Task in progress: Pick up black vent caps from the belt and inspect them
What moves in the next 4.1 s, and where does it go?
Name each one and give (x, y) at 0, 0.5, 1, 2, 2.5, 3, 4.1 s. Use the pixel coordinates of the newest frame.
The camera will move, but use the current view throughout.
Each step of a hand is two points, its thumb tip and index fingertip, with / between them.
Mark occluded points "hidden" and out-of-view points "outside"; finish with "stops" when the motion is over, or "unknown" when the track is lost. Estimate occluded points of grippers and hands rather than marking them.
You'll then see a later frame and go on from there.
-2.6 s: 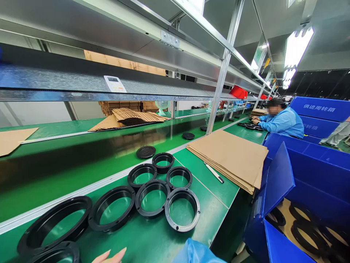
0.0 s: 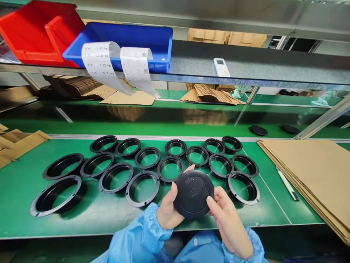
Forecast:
round black vent cap: (194, 194) (188, 230) (194, 224) (189, 216) (191, 224) (193, 219) (194, 220)
left hand: (173, 181)/(191, 168) (163, 222)/(190, 200) (170, 202)/(195, 197) (170, 193)/(189, 192) (179, 195)/(200, 202) (178, 193)/(200, 199) (180, 193)/(200, 204)
right hand: (209, 197)/(208, 201) (216, 244)/(207, 229) (224, 230)/(214, 221) (199, 232)/(199, 205) (201, 228)/(194, 208) (217, 212)/(201, 205) (216, 207)/(203, 205)

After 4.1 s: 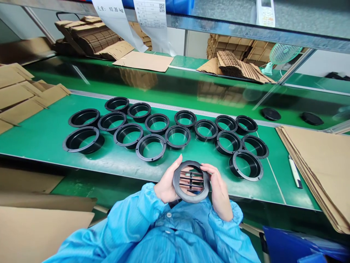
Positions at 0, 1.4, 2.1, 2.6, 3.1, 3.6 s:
round black vent cap: (191, 182) (197, 186) (200, 184) (204, 184) (204, 178) (250, 162)
left hand: (183, 157)/(200, 169) (190, 160)/(207, 172) (195, 160)/(209, 172) (198, 159)/(210, 172) (202, 158)/(212, 167) (219, 156)/(223, 161)
right hand: (215, 174)/(202, 170) (216, 180)/(203, 178) (221, 179)/(206, 177) (227, 183)/(212, 172) (202, 204)/(206, 174) (234, 171)/(256, 150)

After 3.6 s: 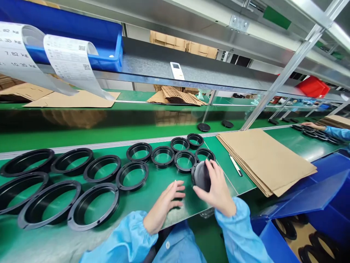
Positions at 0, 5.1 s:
right hand: (195, 190)/(204, 163) (190, 143)/(190, 147)

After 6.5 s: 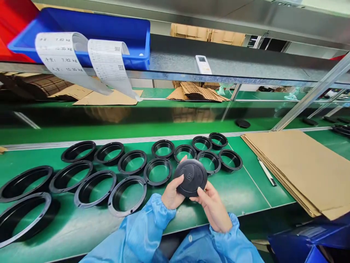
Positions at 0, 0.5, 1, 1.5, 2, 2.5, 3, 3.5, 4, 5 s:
round black vent cap: (191, 178) (185, 179) (186, 180) (187, 180) (185, 176) (181, 174) (180, 173) (183, 176) (187, 180) (190, 181)
left hand: (184, 176)/(186, 161) (179, 177)/(184, 174) (180, 172)/(186, 171) (180, 170)/(189, 170) (172, 165)/(187, 165) (167, 166)/(183, 163) (166, 165)/(182, 162) (169, 165)/(184, 164) (174, 165)/(190, 165) (173, 168)/(190, 163)
right hand: (200, 187)/(198, 187) (196, 177)/(199, 179) (195, 176)/(197, 176) (191, 178)/(197, 175) (199, 191)/(198, 175) (186, 194)/(196, 177) (198, 180)/(200, 166) (202, 174)/(202, 165) (205, 180)/(203, 178) (201, 178)/(192, 175)

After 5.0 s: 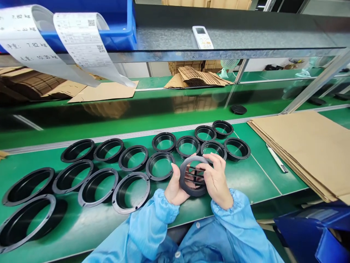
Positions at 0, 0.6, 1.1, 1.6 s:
round black vent cap: (195, 176) (193, 172) (192, 171) (211, 175)
left hand: (176, 163)/(194, 156) (172, 158)/(196, 159) (174, 160)/(195, 161) (187, 167)/(203, 164)
right hand: (206, 172)/(196, 168) (213, 169)/(200, 163) (204, 183)/(196, 168) (208, 181)/(216, 152)

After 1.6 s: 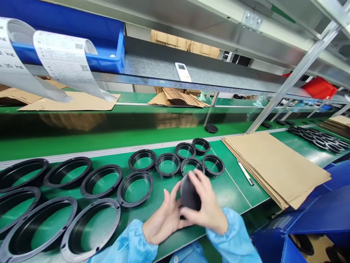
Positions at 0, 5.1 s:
right hand: (187, 200)/(195, 169) (208, 129)/(207, 133)

